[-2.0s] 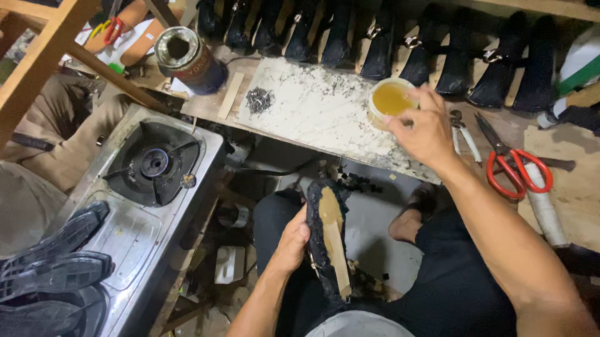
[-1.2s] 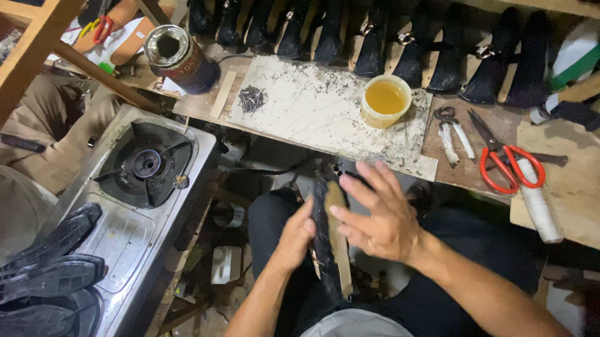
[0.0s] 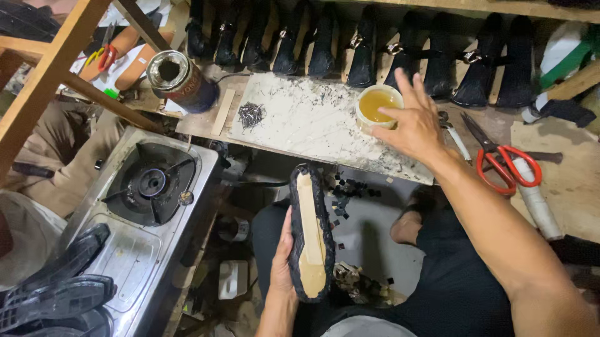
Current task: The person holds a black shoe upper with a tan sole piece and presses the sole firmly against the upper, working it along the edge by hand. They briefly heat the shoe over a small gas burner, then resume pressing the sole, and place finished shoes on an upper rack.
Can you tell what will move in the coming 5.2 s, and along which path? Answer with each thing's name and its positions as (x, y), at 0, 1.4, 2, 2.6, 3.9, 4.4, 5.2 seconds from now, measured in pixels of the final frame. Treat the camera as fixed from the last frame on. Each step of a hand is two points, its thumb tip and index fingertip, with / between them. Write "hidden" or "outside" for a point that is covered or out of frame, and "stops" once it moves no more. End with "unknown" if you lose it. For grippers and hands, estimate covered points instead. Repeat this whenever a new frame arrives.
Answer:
black shoe with tan underside: (310, 234) (345, 236) (345, 236) (339, 226) (306, 238) (320, 219) (335, 222)
left hand: (287, 234)/(298, 202) (321, 218)/(341, 206) (324, 219)/(342, 205) (321, 222)/(335, 205) (286, 241)/(286, 210) (302, 221)/(300, 194) (320, 233)/(318, 199)
right hand: (373, 134)/(382, 114) (343, 284)/(327, 269) (353, 296)/(338, 280) (346, 293)/(330, 276) (371, 131)/(383, 102) (360, 227)/(351, 210) (348, 267)/(333, 251)

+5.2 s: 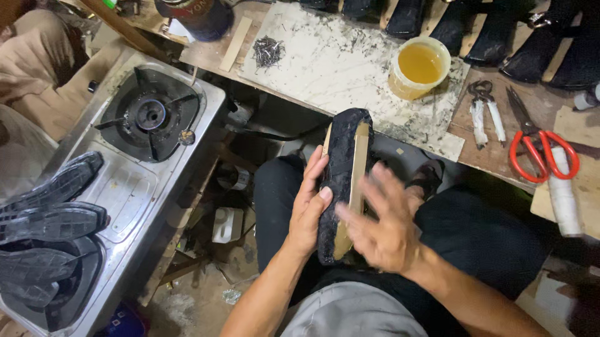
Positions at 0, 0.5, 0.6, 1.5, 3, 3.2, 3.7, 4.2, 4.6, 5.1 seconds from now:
black shoe with tan underside: (344, 185) (327, 196) (324, 198) (343, 192) (311, 209) (307, 215) (327, 211) (334, 207) (334, 213) (333, 214)
left hand: (327, 195)/(329, 158) (307, 196)/(312, 165) (305, 198)/(310, 167) (324, 195)/(330, 162) (294, 200)/(305, 172) (290, 205)/(302, 177) (308, 200)/(324, 173) (321, 206)/(330, 171) (319, 215)/(332, 178) (319, 220)/(330, 181)
right hand: (351, 233)/(339, 215) (390, 96)/(406, 71) (391, 91)/(414, 61) (351, 210)/(351, 175) (398, 88)/(412, 61) (394, 96)/(413, 75) (358, 193)/(353, 165) (358, 201)/(354, 179) (371, 185)/(365, 167) (381, 181)/(380, 161)

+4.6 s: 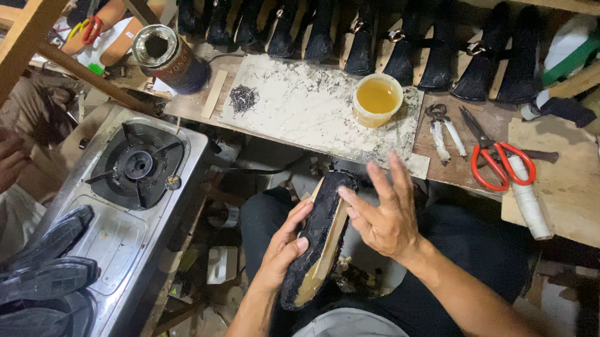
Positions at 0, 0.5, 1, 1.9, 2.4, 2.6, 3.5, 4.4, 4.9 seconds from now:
black shoe with tan underside: (318, 242) (317, 242) (311, 248) (314, 248) (314, 249) (302, 251) (286, 243) (313, 216) (320, 206)
left hand: (303, 245)/(314, 207) (305, 249)/(312, 210) (291, 244)/(308, 207) (292, 252)/(308, 210) (289, 246)/(308, 208) (277, 248)/(310, 211) (264, 232)/(301, 224) (289, 215)/(304, 184) (298, 200)/(310, 176)
right hand: (348, 210)/(340, 194) (356, 206)/(353, 187) (361, 207)/(349, 184) (352, 220)/(349, 193) (350, 217)/(344, 191) (352, 234)/(340, 208) (362, 128)/(372, 106) (324, 277)/(311, 255) (336, 254)/(324, 233)

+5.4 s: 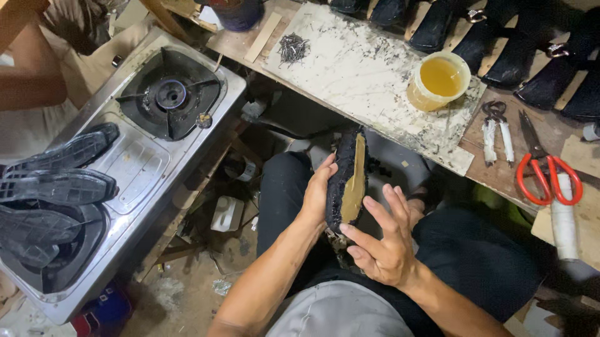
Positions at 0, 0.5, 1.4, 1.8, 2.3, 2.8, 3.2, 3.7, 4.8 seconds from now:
black shoe with tan underside: (348, 181) (348, 185) (352, 212) (329, 194) (305, 172) (307, 179) (314, 180) (321, 179) (340, 203)
left hand: (331, 166)/(339, 151) (335, 170)/(337, 155) (334, 201)/(353, 173) (276, 163)/(335, 172) (278, 172)/(305, 163) (277, 165)/(312, 161) (282, 165)/(319, 155) (291, 165)/(325, 158) (326, 177)/(349, 178)
right hand: (349, 245)/(343, 223) (344, 245)/(339, 220) (399, 193)/(401, 164) (391, 223)/(402, 165) (358, 229)/(376, 177) (422, 107)/(438, 95) (369, 198)/(365, 177) (345, 232)/(345, 201) (405, 193)/(405, 164)

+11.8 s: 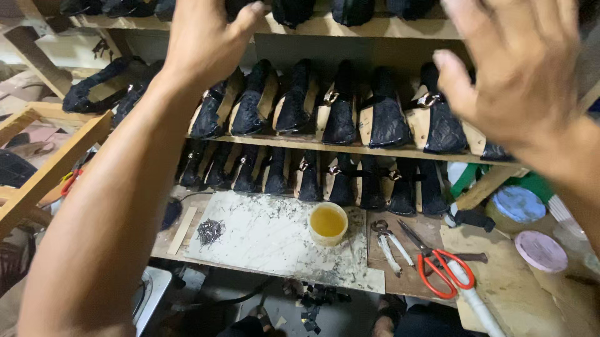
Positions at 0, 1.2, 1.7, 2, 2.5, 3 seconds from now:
black shoe with gold buckle: hidden outside (242, 244) (255, 236) stops
black shoe with tan underside: hidden hidden hidden hidden (277, 296) outside
left hand: (254, 14)/outside (227, 307)/(215, 283) (254, 282)/(246, 262) (268, 285)/(264, 265) outside/(280, 295) outside

